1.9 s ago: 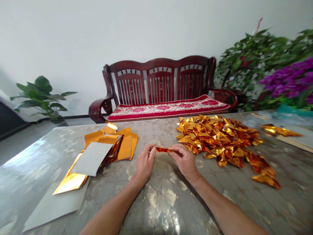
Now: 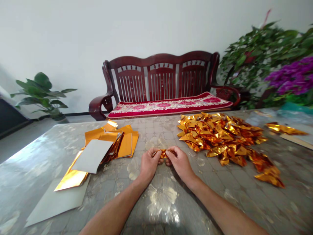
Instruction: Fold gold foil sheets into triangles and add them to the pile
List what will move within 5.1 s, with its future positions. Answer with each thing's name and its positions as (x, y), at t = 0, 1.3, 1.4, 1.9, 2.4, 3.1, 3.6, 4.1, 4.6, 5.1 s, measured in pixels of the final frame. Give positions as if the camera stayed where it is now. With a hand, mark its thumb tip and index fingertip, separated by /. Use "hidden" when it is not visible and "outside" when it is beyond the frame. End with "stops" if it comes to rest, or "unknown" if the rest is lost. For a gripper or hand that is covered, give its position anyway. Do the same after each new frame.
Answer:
folded gold foil piece: (163, 154) (163, 154) (163, 154) (163, 153) (163, 148) (168, 146) (187, 137) (201, 136) (216, 135) hidden
left hand: (162, 151)/(162, 154) (163, 153)/(161, 156) (162, 151)/(161, 155) (159, 148)/(162, 155) (158, 145)/(159, 150) (149, 142)/(155, 143) (158, 148)/(158, 148) stops
right hand: (166, 151)/(167, 153) (163, 152)/(166, 155) (165, 151)/(166, 154) (168, 149)/(164, 153) (171, 147)/(165, 145) (176, 148)/(171, 146) (190, 139)/(188, 136) (199, 135)/(199, 134) (215, 133)/(216, 131) (213, 134)/(211, 127)

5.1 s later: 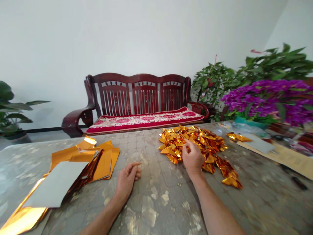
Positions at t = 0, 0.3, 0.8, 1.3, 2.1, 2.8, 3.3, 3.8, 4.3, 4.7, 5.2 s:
left hand: (139, 165)/(140, 164) (122, 160)/(124, 155) (115, 163)/(113, 159) (114, 163)/(115, 162) (114, 164)/(118, 162) unknown
right hand: (187, 146)/(185, 140) (165, 158)/(160, 158) (159, 167)/(155, 169) (167, 157)/(163, 157) (180, 149)/(176, 147) (143, 180)/(139, 179) (149, 172)/(145, 167) (152, 168)/(146, 165) (155, 167)/(147, 164) (150, 166)/(147, 163) (150, 164)/(148, 168)

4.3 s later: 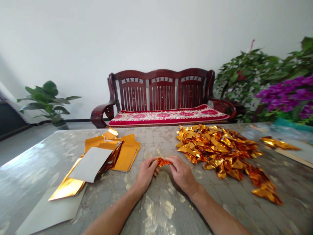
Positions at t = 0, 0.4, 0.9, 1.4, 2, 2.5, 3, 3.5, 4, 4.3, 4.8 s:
left hand: (159, 160)/(161, 159) (157, 161)/(159, 159) (160, 160)/(160, 164) (163, 160)/(159, 166) (163, 159)/(159, 165) (158, 156)/(159, 162) (159, 157)/(161, 162) (160, 156)/(162, 161) (159, 155)/(162, 159) (153, 153)/(161, 158) (154, 153)/(162, 159)
right hand: (173, 164)/(165, 159) (168, 162)/(165, 159) (167, 159)/(165, 164) (168, 160)/(164, 164) (167, 160)/(163, 163) (169, 158)/(165, 161) (170, 157)/(165, 160) (169, 157)/(165, 161) (170, 157)/(165, 160) stops

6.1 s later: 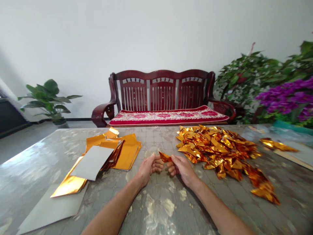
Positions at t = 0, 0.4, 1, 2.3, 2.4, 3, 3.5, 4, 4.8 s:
gold foil sheet with white back: (127, 156) (127, 156) (127, 156) (127, 156) (127, 156) (132, 148) (132, 153) (154, 155) (161, 159)
left hand: (158, 153)/(163, 159) (164, 159)/(162, 161) (163, 158)/(161, 161) (132, 153)/(130, 149) (133, 153)/(130, 151) (132, 153)/(130, 154) (128, 153)/(128, 155) (155, 161)/(154, 164) (152, 161)/(156, 154)
right hand: (170, 155)/(168, 162) (169, 155)/(168, 162) (169, 154)/(168, 163) (186, 154)/(180, 150) (181, 157)/(175, 154) (171, 164)/(167, 163) (171, 164)/(166, 163) (167, 164)/(164, 159) (176, 165)/(164, 160)

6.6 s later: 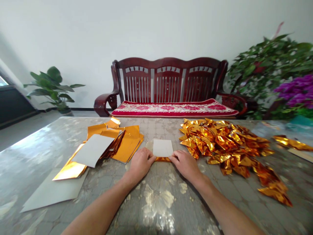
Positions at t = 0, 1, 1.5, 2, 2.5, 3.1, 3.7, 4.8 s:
left hand: (154, 156)/(150, 161) (156, 155)/(150, 158) (155, 155)/(151, 157) (155, 156)/(157, 151) (161, 165)/(162, 163) (158, 166)/(160, 164) (156, 170)/(158, 169) (167, 171)/(165, 173)
right hand: (170, 156)/(173, 160) (171, 156)/(174, 160) (171, 156)/(174, 160) (171, 156)/(175, 160) (171, 154)/(173, 154) (170, 163)/(165, 160) (178, 159)/(171, 154) (176, 154)/(175, 143)

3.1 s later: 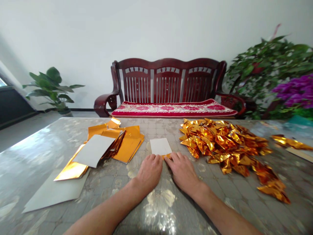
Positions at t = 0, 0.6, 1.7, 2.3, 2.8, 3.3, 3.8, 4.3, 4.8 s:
gold foil sheet with white back: (160, 148) (159, 149) (162, 153) (164, 160) (163, 150) stops
left hand: (159, 166)/(161, 164) (157, 169)/(159, 169) (168, 171)/(166, 173) (164, 159)/(167, 160) (159, 156)/(161, 152) (159, 158)/(158, 162) (158, 155)/(155, 161) (155, 154)/(152, 159) (155, 155)/(152, 158)
right hand: (171, 163)/(165, 160) (178, 158)/(171, 153) (176, 154)/(175, 143) (172, 158)/(167, 147) (171, 156)/(169, 157) (168, 159)/(168, 160) (170, 156)/(169, 157) stops

